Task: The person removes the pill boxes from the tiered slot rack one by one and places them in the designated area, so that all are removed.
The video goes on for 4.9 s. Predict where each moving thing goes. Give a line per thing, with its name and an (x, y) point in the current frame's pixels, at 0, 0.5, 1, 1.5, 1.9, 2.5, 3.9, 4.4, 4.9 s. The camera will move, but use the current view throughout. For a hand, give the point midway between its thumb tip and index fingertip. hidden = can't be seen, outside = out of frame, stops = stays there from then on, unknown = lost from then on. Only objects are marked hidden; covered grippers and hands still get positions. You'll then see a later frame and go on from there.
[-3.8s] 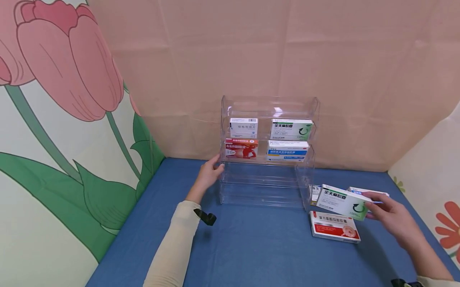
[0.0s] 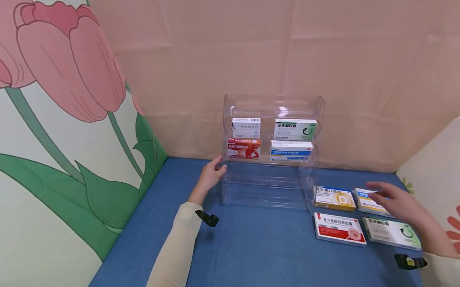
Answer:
white pill box with blue and yellow stripes: (291, 151) (291, 151) (291, 151) (291, 151) (291, 151) (291, 151) (294, 142) (292, 140) (284, 161)
right hand: (363, 191) (340, 171) (323, 154) (313, 144) (308, 143) (301, 146) (306, 137) (306, 138) (296, 155)

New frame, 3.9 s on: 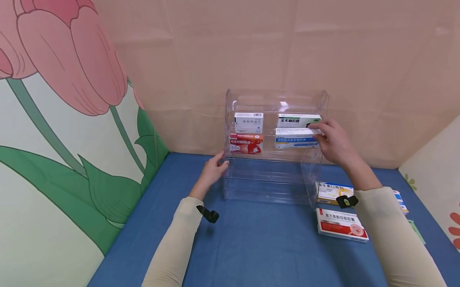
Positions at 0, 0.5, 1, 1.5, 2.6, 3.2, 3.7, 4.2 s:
white pill box with blue and yellow stripes: (297, 138) (295, 136) (287, 156) (276, 177) (252, 210) (245, 215) stops
right hand: (309, 132) (309, 133) (300, 150) (288, 170) (261, 200) (253, 204) stops

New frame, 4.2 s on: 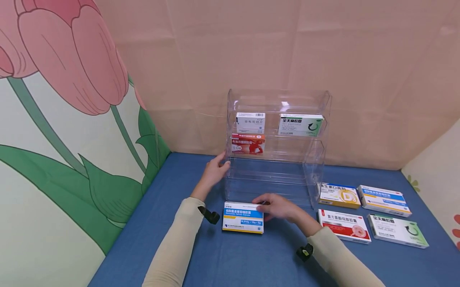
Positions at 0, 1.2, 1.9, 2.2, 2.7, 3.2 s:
right hand: (251, 206) (254, 203) (261, 169) (262, 155) (262, 141) (259, 138)

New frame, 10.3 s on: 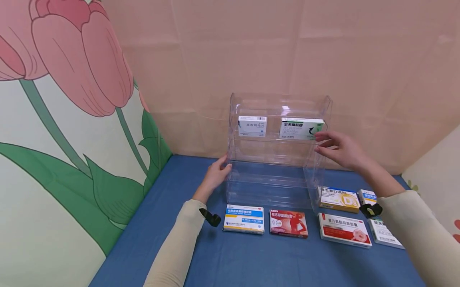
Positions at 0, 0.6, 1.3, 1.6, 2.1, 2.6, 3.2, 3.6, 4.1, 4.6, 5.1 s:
white and green pill box: (302, 129) (302, 129) (301, 129) (301, 129) (301, 117) (306, 125) (300, 158) (290, 179) (274, 208) (256, 229) (245, 245)
right hand: (311, 143) (309, 122) (306, 124) (308, 123) (309, 112) (315, 121) (308, 155) (298, 176) (281, 203) (263, 221) (250, 235)

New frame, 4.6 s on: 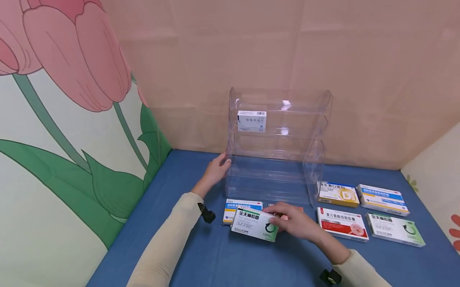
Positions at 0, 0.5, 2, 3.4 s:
white and green pill box: (255, 225) (243, 240) stops
right hand: (262, 217) (249, 231) (259, 198) (263, 128)

